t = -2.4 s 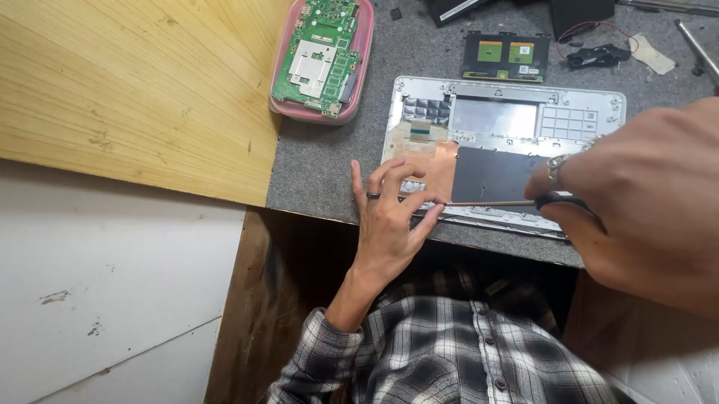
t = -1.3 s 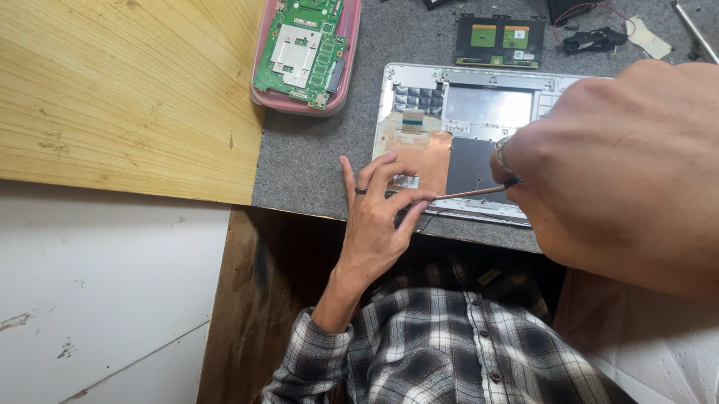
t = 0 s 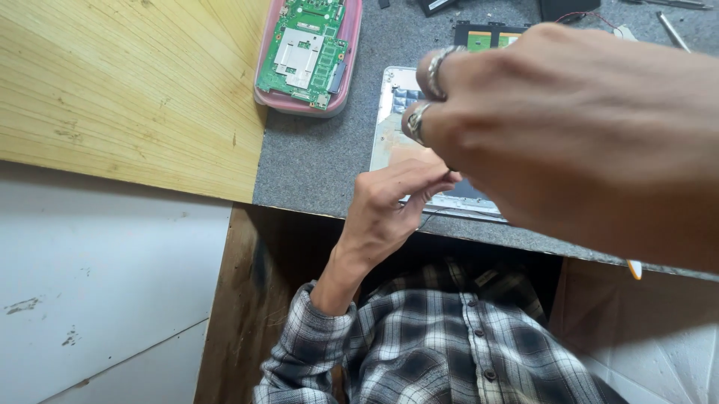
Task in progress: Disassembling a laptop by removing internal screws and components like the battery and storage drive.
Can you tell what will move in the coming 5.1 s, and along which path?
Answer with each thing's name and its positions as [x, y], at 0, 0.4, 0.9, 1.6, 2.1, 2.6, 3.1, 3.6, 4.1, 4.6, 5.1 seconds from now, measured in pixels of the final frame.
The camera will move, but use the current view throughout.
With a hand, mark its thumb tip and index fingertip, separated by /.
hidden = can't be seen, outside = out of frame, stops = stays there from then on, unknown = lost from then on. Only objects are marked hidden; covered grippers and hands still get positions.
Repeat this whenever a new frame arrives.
long black-handled screwdriver: hidden [485, 138] [463, 154] hidden hidden hidden outside outside outside outside outside
left hand: [452, 188]/[455, 171] [454, 193]/[459, 170] [445, 184]/[451, 167] [445, 189]/[455, 180] [455, 192]/[449, 179] [454, 192]/[457, 177] [377, 152]/[383, 135] [508, 202]/[525, 197] [519, 223]/[546, 230] [545, 235]/[541, 225] [517, 211]/[539, 217]
right hand: [507, 133]/[519, 166] [432, 166]/[597, 161] [441, 188]/[446, 119] [502, 155]/[503, 187] [489, 165]/[511, 196] [519, 139]/[543, 182] outside outside outside outside outside

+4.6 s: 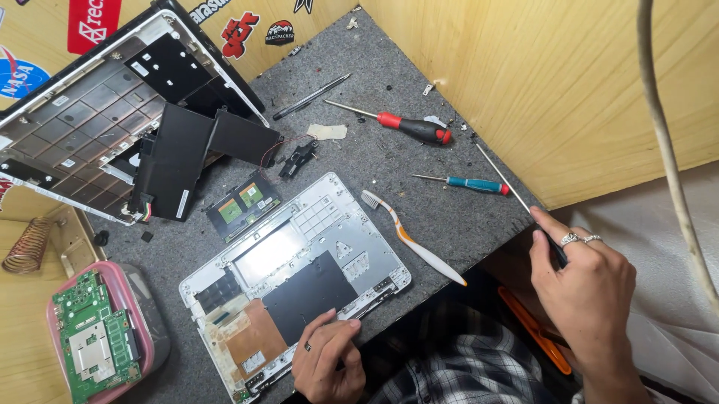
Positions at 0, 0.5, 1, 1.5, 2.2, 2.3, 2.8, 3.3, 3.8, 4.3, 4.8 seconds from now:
long black-handled screwdriver: [528, 208] [541, 220] [548, 232] [518, 275] [514, 287] [524, 287] [540, 270] [456, 276] [432, 291] [405, 314] [366, 332]
left hand: [351, 347]/[357, 325] [331, 332]/[347, 324] [330, 329]/[345, 324] [342, 281]/[345, 254] [352, 266]/[352, 255] [356, 239]/[356, 228] [423, 161]/[420, 134] [318, 292]/[299, 270] [295, 308]/[278, 315] [274, 363]/[263, 367] [261, 373]/[248, 384]
right hand: [541, 236]/[538, 206] [560, 243]/[557, 220] [574, 250]/[562, 233] [557, 291]/[528, 269] [554, 296]/[522, 279] [562, 297]/[530, 279] [580, 284]/[550, 266] [495, 285]/[471, 270] [466, 297]/[442, 285] [437, 316]/[415, 306] [393, 331]/[370, 324]

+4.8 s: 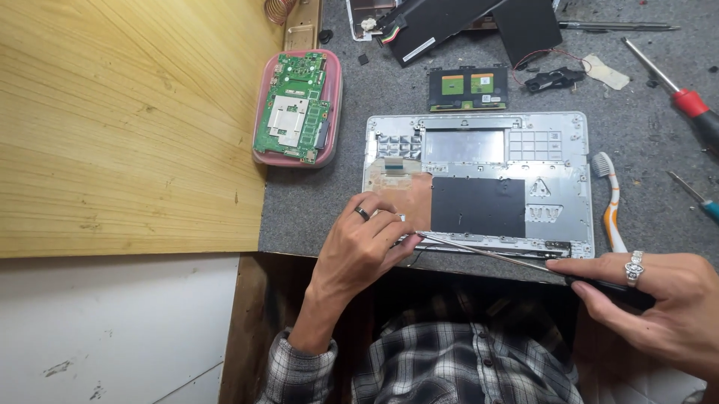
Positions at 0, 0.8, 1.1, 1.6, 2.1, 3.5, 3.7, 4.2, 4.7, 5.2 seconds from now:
long black-handled screwdriver: [541, 268] [533, 271] [503, 290] [507, 297] [477, 256] [415, 211] [414, 213] [411, 212] stops
left hand: [418, 233]/[404, 232] [432, 234]/[412, 250] [417, 252]/[395, 270] [412, 271]/[396, 274] [395, 243]/[386, 242] [406, 241]/[394, 228] [403, 238]/[398, 230] [396, 238]/[396, 228] [386, 237]/[397, 230] [387, 236]/[393, 228]
right hand: [575, 286]/[556, 265] [566, 296]/[543, 261] [557, 321]/[551, 309] [528, 311]/[527, 296] [481, 253]/[498, 258] [418, 197]/[445, 199] [417, 198]/[443, 200] [412, 199]/[444, 202] [412, 202]/[443, 204] [404, 204]/[438, 207]

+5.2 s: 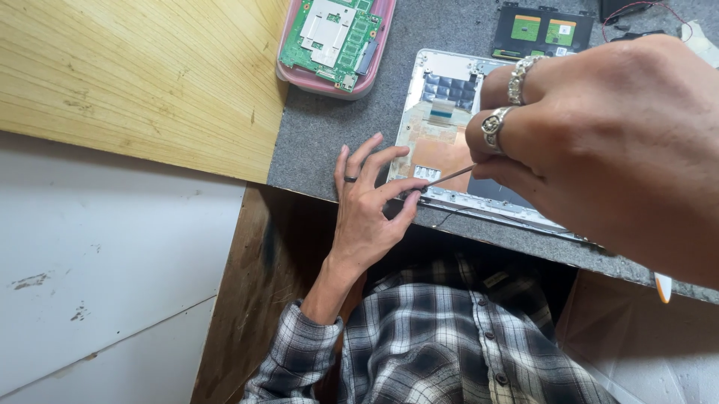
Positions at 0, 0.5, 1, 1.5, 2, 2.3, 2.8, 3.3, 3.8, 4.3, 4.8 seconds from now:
long black-handled screwdriver: [469, 169] [483, 169] [498, 166] [497, 168] [501, 161] [509, 160] [507, 166] [503, 170] [501, 174] [481, 178] [476, 185]
left hand: [417, 193]/[427, 185] [422, 188]/[420, 183] [417, 186]/[414, 180] [415, 184]/[415, 181] [414, 184]/[412, 180] [415, 182]/[414, 176] [414, 180]/[413, 173] [412, 176]/[410, 171] [412, 175]/[411, 171] [428, 186]/[426, 183] [432, 204]/[430, 186]
right hand: [469, 158]/[509, 168] [474, 163]/[498, 163] [489, 159]/[515, 165] [492, 160]/[492, 153] [496, 155]/[528, 159] [497, 157]/[529, 158] [505, 164]/[531, 166] [495, 165]/[533, 174] [498, 172]/[537, 178] [491, 174]/[554, 181] [481, 171]/[522, 171]

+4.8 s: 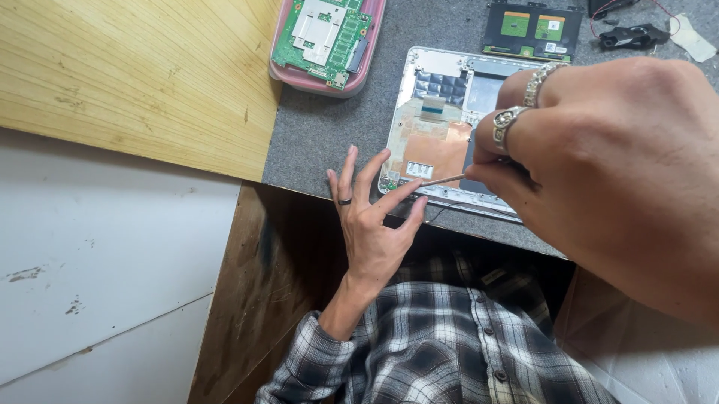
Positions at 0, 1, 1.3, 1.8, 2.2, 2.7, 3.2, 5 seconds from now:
long black-handled screwdriver: [463, 176] [463, 175] [479, 161] [455, 172] [451, 171] [461, 173] [462, 170] [467, 169]
left hand: [425, 198]/[422, 181] [426, 189]/[417, 188] [414, 180]/[413, 177] [423, 186]/[419, 188] [416, 189]/[421, 185] [418, 188]/[418, 188] stops
right hand: [467, 162]/[508, 161] [459, 165]/[501, 158] [461, 159]/[490, 149] [450, 155]/[501, 163] [453, 159]/[499, 164] [445, 169]/[493, 166] [456, 162]/[507, 160] [453, 162]/[512, 161]

